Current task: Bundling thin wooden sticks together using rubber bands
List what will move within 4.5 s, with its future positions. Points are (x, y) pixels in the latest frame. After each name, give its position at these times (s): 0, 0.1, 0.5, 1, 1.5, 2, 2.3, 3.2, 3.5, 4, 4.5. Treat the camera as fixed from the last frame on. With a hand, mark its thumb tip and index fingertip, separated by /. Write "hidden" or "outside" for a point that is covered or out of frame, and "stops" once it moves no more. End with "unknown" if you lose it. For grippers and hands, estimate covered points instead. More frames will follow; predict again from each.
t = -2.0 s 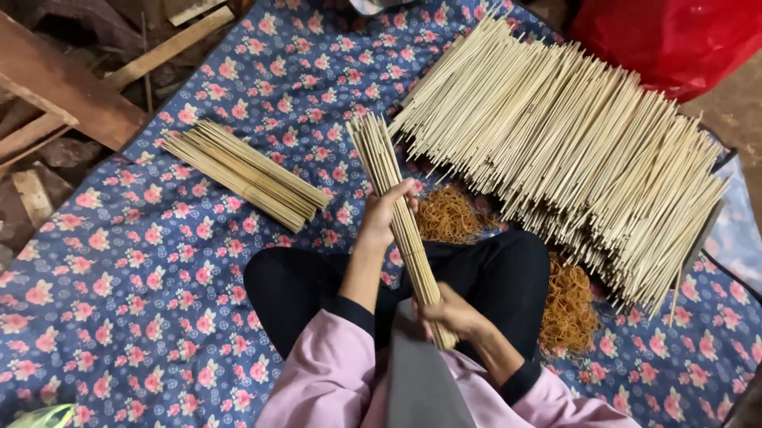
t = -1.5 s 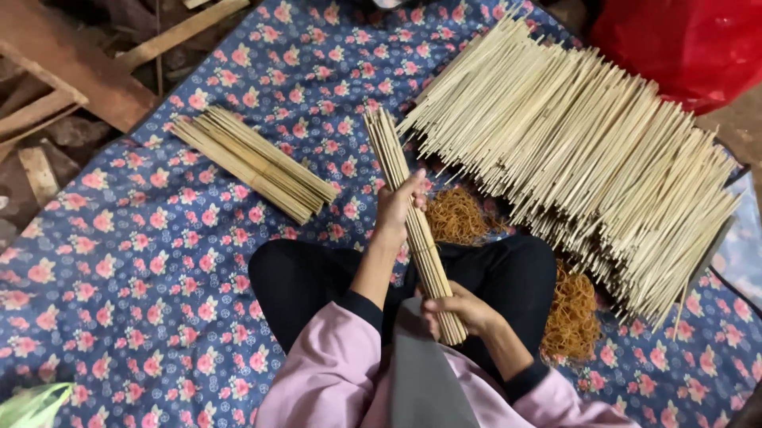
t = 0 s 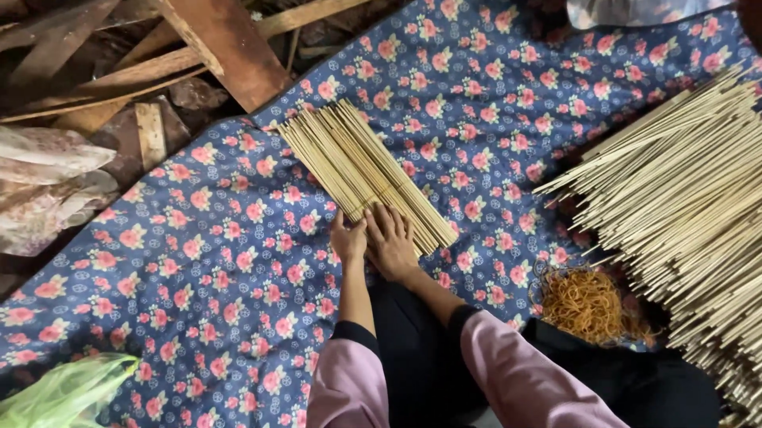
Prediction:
banded bundle of wooden sticks: (326, 174) (327, 174) (326, 171) (355, 206) stops
few thin wooden sticks: hidden hidden hidden hidden hidden outside outside (527, 253) (509, 231) stops
left hand: (363, 220)/(340, 206) (364, 220)/(343, 204) (361, 220)/(339, 205) (458, 239)/(445, 225) (684, 336)/(689, 328) (689, 341)/(687, 328) (707, 361)/(696, 347) (521, 314)/(509, 300) (500, 302)/(495, 289) (580, 293)/(580, 284) (733, 312)/(738, 304)
right hand: (366, 248)/(365, 210) (367, 247)/(364, 209) (365, 249)/(362, 214) (498, 297)/(497, 288) (732, 366)/(741, 364) (724, 356)/(737, 358) (742, 385)/(736, 377) (515, 335)/(519, 329) (497, 313)/(500, 307) (593, 315)/(594, 308) (721, 327)/(730, 328)

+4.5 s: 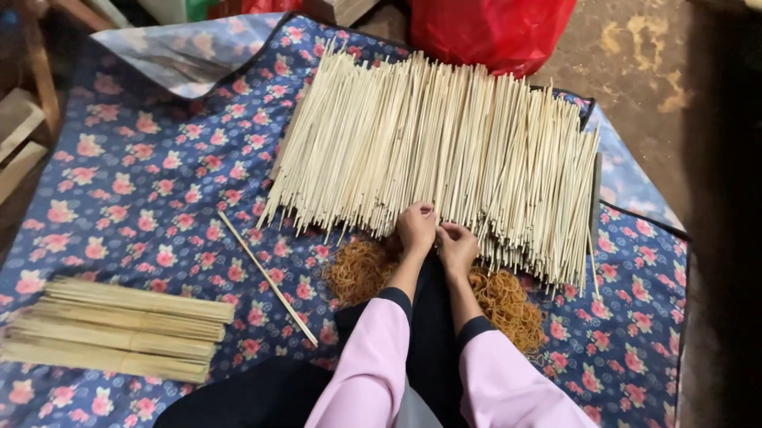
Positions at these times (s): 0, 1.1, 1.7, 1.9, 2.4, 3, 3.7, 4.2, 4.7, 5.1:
few thin wooden sticks: (441, 149) (267, 269) (250, 284) (250, 284) (259, 299) (259, 299) hidden hidden hidden hidden
few thin wooden sticks: hidden hidden hidden hidden hidden (429, 186) (340, 278) (265, 281) hidden hidden
left hand: (433, 213)/(432, 206) (313, 326)/(307, 317) (294, 341)/(290, 334) (295, 344)/(289, 339) (393, 268)/(392, 259) (418, 258)/(415, 251) (357, 323)/(351, 312) (303, 335)/(294, 325) (327, 305)/(325, 297) (409, 249)/(407, 240)
right hand: (438, 228)/(444, 223) (311, 335)/(309, 325) (298, 345)/(295, 339) (298, 345)/(296, 339) (411, 263)/(410, 257) (419, 264)/(426, 255) (356, 347)/(361, 334) (307, 358)/(306, 348) (342, 318)/(339, 313) (428, 232)/(434, 227)

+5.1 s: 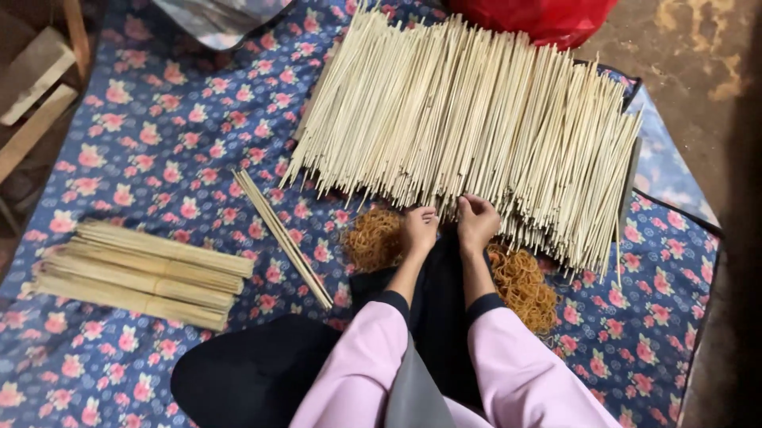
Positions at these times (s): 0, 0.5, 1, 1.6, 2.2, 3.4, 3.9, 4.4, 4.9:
few thin wooden sticks: hidden (468, 136) (394, 204) (291, 234) hidden hidden hidden hidden hidden
few thin wooden sticks: hidden hidden hidden hidden hidden (429, 177) (287, 241) hidden hidden
left hand: (437, 217)/(436, 208) (450, 212)/(448, 203) (399, 266)/(393, 255) (315, 292)/(314, 288) (411, 227)/(411, 222) (432, 250)/(425, 238) (323, 304)/(318, 293) (329, 280)/(325, 273) (425, 195)/(426, 189)
right hand: (460, 199)/(466, 196) (457, 206)/(465, 201) (394, 283)/(400, 274) (323, 305)/(322, 300) (429, 229)/(431, 224) (428, 253)/(434, 241) (324, 311)/(324, 299) (343, 289)/(342, 281) (445, 192)/(448, 184)

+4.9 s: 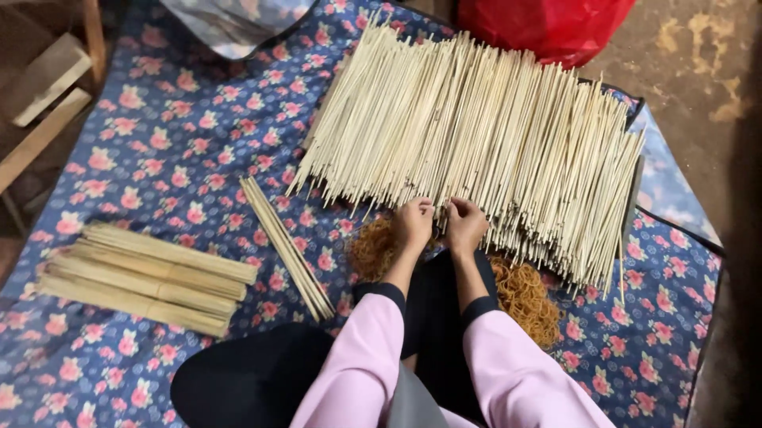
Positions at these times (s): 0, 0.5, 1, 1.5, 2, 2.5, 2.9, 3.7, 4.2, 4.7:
few thin wooden sticks: hidden (460, 137) (386, 224) (289, 253) hidden hidden hidden hidden hidden hidden
few thin wooden sticks: hidden hidden hidden hidden hidden hidden (473, 144) (360, 222) (294, 249) hidden
left hand: (429, 208)/(430, 202) (442, 207)/(443, 201) (400, 284)/(395, 273) (325, 319)/(322, 313) (386, 272)/(385, 266) (456, 218)/(460, 215) (460, 212)/(459, 209) (389, 307)/(382, 295) (333, 318)/(332, 315) (399, 273)/(400, 266)
right hand: (448, 205)/(451, 198) (449, 213)/(457, 206) (397, 293)/(401, 284) (321, 335)/(321, 326) (395, 275)/(394, 270) (464, 221)/(470, 217) (465, 221)/(472, 214) (381, 306)/(386, 293) (332, 318)/(335, 309) (406, 263)/(407, 257)

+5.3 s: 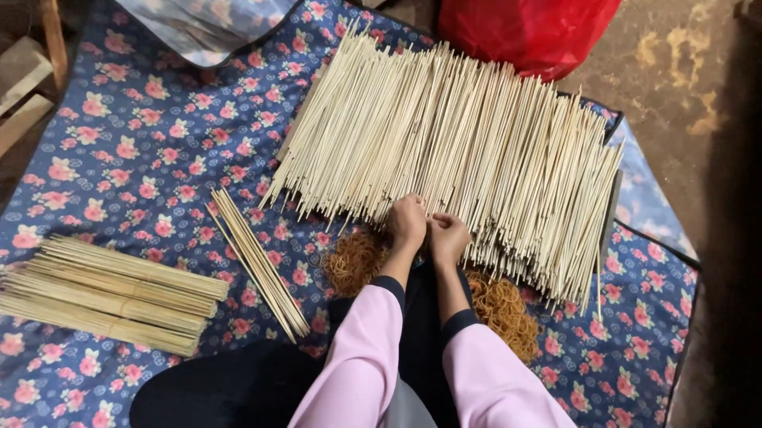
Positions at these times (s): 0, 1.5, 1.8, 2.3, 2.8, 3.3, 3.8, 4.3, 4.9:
few thin wooden sticks: (437, 140) (264, 250) hidden hidden hidden hidden hidden hidden hidden
few thin wooden sticks: hidden hidden hidden hidden (442, 127) (392, 191) (265, 245) hidden hidden
left hand: (415, 207)/(420, 206) (306, 316)/(296, 311) (307, 303)/(309, 298) (422, 199)/(425, 195) (423, 193)/(423, 187) (398, 258)/(395, 248) (297, 305)/(299, 303) (322, 278)/(320, 272) (419, 199)/(423, 197)
right hand: (426, 221)/(433, 217) (305, 321)/(303, 317) (326, 296)/(326, 291) (435, 198)/(439, 190) (439, 195)/(441, 190) (391, 261)/(397, 251) (303, 313)/(299, 304) (334, 281)/(333, 275) (433, 205)/(436, 201)

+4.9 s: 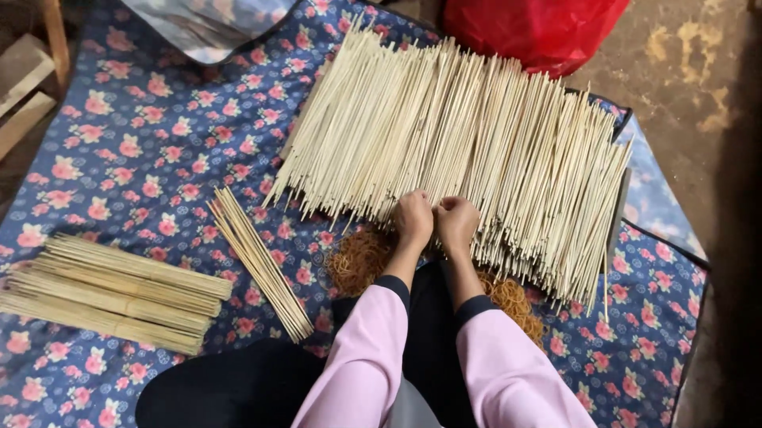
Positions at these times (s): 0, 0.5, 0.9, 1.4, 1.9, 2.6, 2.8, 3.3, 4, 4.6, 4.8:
few thin wooden sticks: hidden hidden (443, 132) (428, 166) (297, 246) hidden hidden hidden hidden hidden hidden
few thin wooden sticks: hidden hidden hidden hidden hidden hidden hidden hidden (458, 143) (467, 154) (450, 167)
left hand: (422, 202)/(426, 200) (419, 201)/(422, 200) (421, 206)/(423, 202) (424, 231)/(420, 221) (336, 301)/(330, 291) (338, 297)/(329, 292) (380, 274)/(374, 265) (443, 213)/(442, 207) (434, 211)/(439, 206) (452, 222)/(457, 212) (436, 241)/(443, 231)
right hand: (436, 209)/(439, 205) (442, 206)/(441, 201) (435, 206)/(441, 201) (419, 235)/(426, 228) (322, 314)/(323, 300) (338, 300)/(340, 289) (390, 263)/(393, 255) (445, 224)/(452, 219) (444, 221)/(446, 222) (456, 233)/(463, 221) (438, 251)/(443, 237)

